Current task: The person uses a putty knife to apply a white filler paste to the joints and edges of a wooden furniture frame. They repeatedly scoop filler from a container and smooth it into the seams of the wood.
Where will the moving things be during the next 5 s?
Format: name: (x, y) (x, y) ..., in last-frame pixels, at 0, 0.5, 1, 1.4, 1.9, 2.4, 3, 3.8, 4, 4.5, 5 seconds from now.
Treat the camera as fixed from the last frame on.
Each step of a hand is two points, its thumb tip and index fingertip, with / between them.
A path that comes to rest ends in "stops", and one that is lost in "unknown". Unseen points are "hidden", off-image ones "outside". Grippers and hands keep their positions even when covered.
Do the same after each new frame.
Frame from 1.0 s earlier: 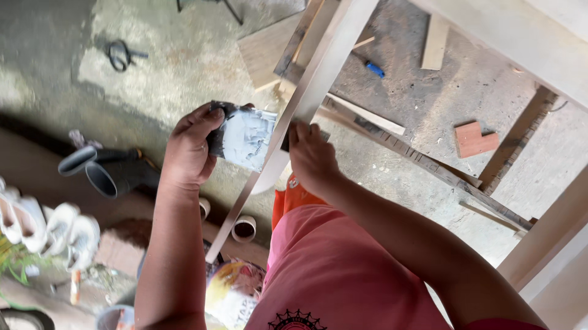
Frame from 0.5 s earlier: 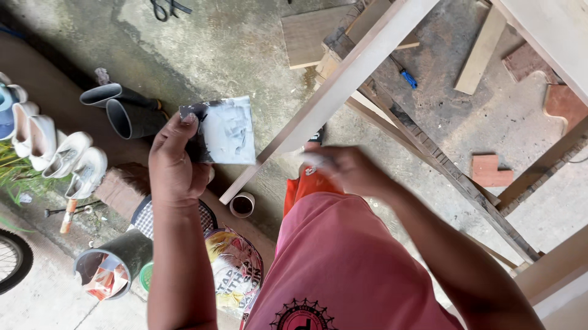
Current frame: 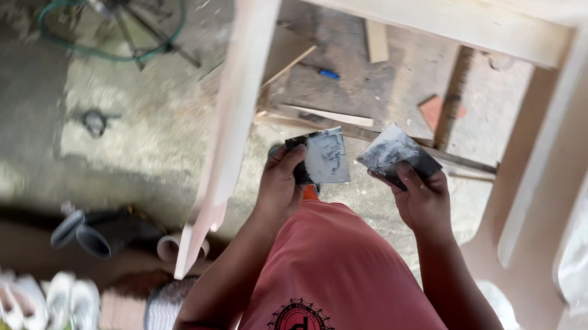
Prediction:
wide metal scraper blade loaded with filler: (320, 157) (419, 169) (459, 147) (471, 148) (519, 192) (488, 180) outside outside outside outside outside
metal putty scraper blade: (398, 158) (458, 199) (499, 206) (503, 205) (509, 223) (511, 222) outside outside outside outside outside
left hand: (302, 152)/(305, 148) (411, 151)/(414, 150) (458, 127)/(463, 128) (475, 121)/(479, 125) (508, 160)/(506, 168) (467, 164)/(474, 164) outside outside outside outside outside
right hand: (404, 166)/(403, 154) (445, 209)/(445, 192) (480, 220)/(507, 203) (487, 216)/(511, 191) (505, 234)/(523, 214) (507, 236)/(517, 218) outside outside outside outside outside

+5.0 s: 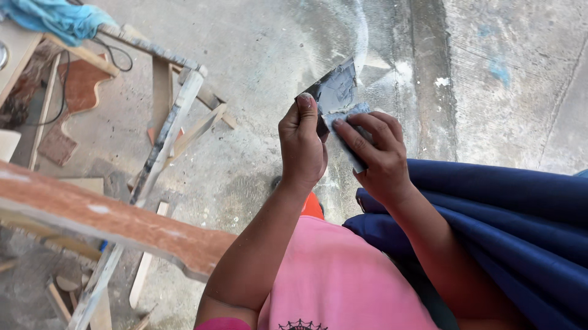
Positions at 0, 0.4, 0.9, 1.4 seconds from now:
wide metal scraper blade loaded with filler: (331, 93) (387, 11) outside outside
metal putty scraper blade: (351, 133) (394, 30) outside outside
left hand: (307, 95)/(320, 106) (364, 9)/(373, 21) outside outside
right hand: (346, 138)/(333, 123) (389, 37)/(383, 16) outside outside

